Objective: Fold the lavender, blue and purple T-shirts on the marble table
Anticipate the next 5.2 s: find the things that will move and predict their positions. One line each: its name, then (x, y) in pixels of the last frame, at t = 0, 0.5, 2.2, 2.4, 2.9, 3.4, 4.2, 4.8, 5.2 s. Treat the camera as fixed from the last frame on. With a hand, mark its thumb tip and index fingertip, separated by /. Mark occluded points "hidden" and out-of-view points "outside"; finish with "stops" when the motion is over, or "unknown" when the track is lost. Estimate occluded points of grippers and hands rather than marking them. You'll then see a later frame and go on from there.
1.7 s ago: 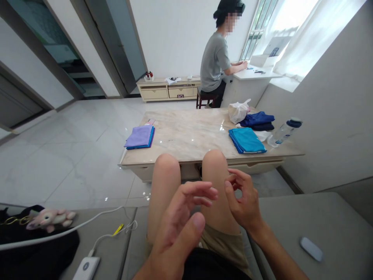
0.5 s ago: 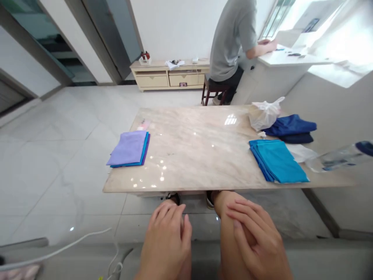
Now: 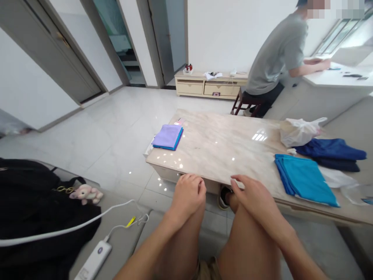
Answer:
lavender T-shirt: (167, 135) (166, 135) (225, 125) (218, 136) (218, 140) (230, 136) (218, 136) (219, 141) (218, 145)
left hand: (201, 183)/(203, 188) (182, 151)/(181, 151) (228, 136)/(222, 128) (218, 136)/(216, 136) (219, 133)/(222, 140) (232, 131)/(232, 138) (220, 125)/(221, 128) (221, 125)/(221, 133) (223, 129)/(222, 137)
right hand: (233, 179)/(230, 177) (206, 157)/(206, 157) (229, 122)/(230, 124) (221, 125)/(221, 128) (219, 133)/(221, 133) (233, 125)/(231, 129) (228, 127)/(228, 130) (235, 132)/(231, 128) (222, 139)/(223, 137)

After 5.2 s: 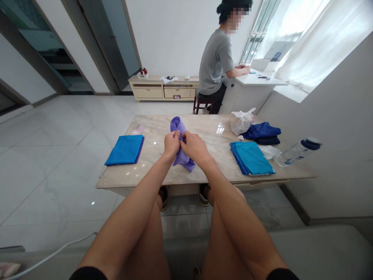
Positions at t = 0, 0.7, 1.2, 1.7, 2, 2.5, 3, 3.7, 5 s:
left hand: (179, 130)/(180, 137) (176, 125)/(176, 134) (175, 125)/(176, 134) (173, 128)/(176, 134) (174, 125)/(174, 135) (173, 127)/(174, 135) (173, 127)/(173, 135) (176, 127)/(176, 133) (189, 136)/(185, 138)
right hand: (180, 140)/(181, 138) (180, 139)/(183, 135) (179, 139)/(181, 134) (180, 141)/(180, 135) (182, 137)/(181, 134) (180, 138)/(181, 135) (181, 138)/(181, 135) (178, 136)/(182, 134) (187, 133)/(185, 138)

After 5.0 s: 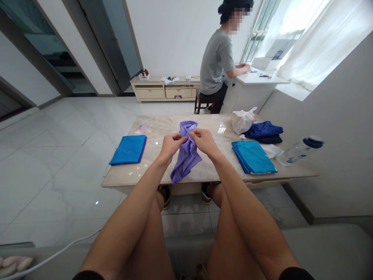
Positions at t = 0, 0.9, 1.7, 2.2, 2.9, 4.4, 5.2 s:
lavender T-shirt: (186, 152) (189, 150) (178, 142) (198, 165) (176, 145) (206, 160) (202, 160)
left hand: (192, 136)/(188, 138) (156, 129)/(152, 127) (124, 128)/(124, 123) (200, 151)/(196, 134) (162, 118)/(160, 118) (191, 137)/(195, 142) (193, 163)/(191, 160)
right hand: (190, 133)/(188, 138) (203, 140)/(207, 140) (224, 128)/(218, 123) (199, 134)/(190, 131) (186, 155)/(186, 145) (239, 115)/(235, 111) (210, 125)/(206, 123)

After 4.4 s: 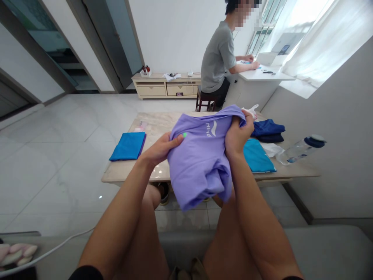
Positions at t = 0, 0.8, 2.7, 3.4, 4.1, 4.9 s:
lavender T-shirt: (202, 158) (198, 158) (179, 157) stops
left hand: (185, 135)/(191, 140) (189, 161)/(187, 157) unknown
right hand: (236, 113)/(233, 109) (206, 123)/(203, 121) (208, 121)/(210, 126) (211, 117)/(212, 117) (213, 116)/(212, 115) (206, 119)/(207, 121)

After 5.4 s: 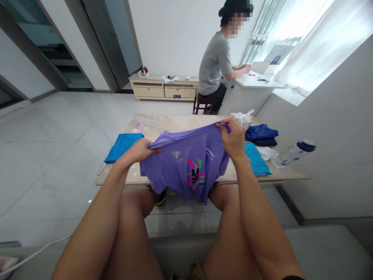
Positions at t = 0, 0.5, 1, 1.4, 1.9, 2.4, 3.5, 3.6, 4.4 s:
lavender T-shirt: (186, 163) (179, 163) (185, 157) (183, 156) (182, 156) (184, 159) (183, 159) (183, 159) (183, 165)
left hand: (163, 151)/(155, 154) (144, 131)/(145, 132) (132, 131)/(137, 128) (120, 126)/(122, 135) (118, 125)/(122, 130) (121, 128)/(126, 132) (120, 129)/(120, 135) (120, 129)/(118, 139) (151, 141)/(148, 145)
right hand: (217, 123)/(218, 127) (216, 140)/(217, 144) (238, 129)/(234, 124) (242, 122)/(242, 132) (247, 122)/(241, 128) (243, 124)/(245, 137) (243, 124)/(245, 137) (241, 125)/(243, 138) (210, 141)/(214, 144)

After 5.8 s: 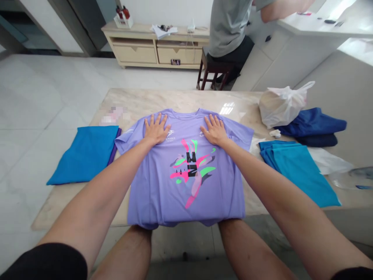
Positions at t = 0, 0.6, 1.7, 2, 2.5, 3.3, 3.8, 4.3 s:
left hand: (170, 125)/(166, 115) (172, 111)/(169, 104) (122, 220)/(129, 218) (94, 279)/(110, 262) outside (131, 255)/(131, 239) (133, 224)/(134, 219) (125, 233)/(120, 226)
right hand: (202, 127)/(205, 117) (203, 114)/(206, 107) (237, 216)/(233, 212) (228, 243)/(225, 233) outside (247, 241)/(241, 229) (252, 218)/(248, 213) (240, 225)/(237, 208)

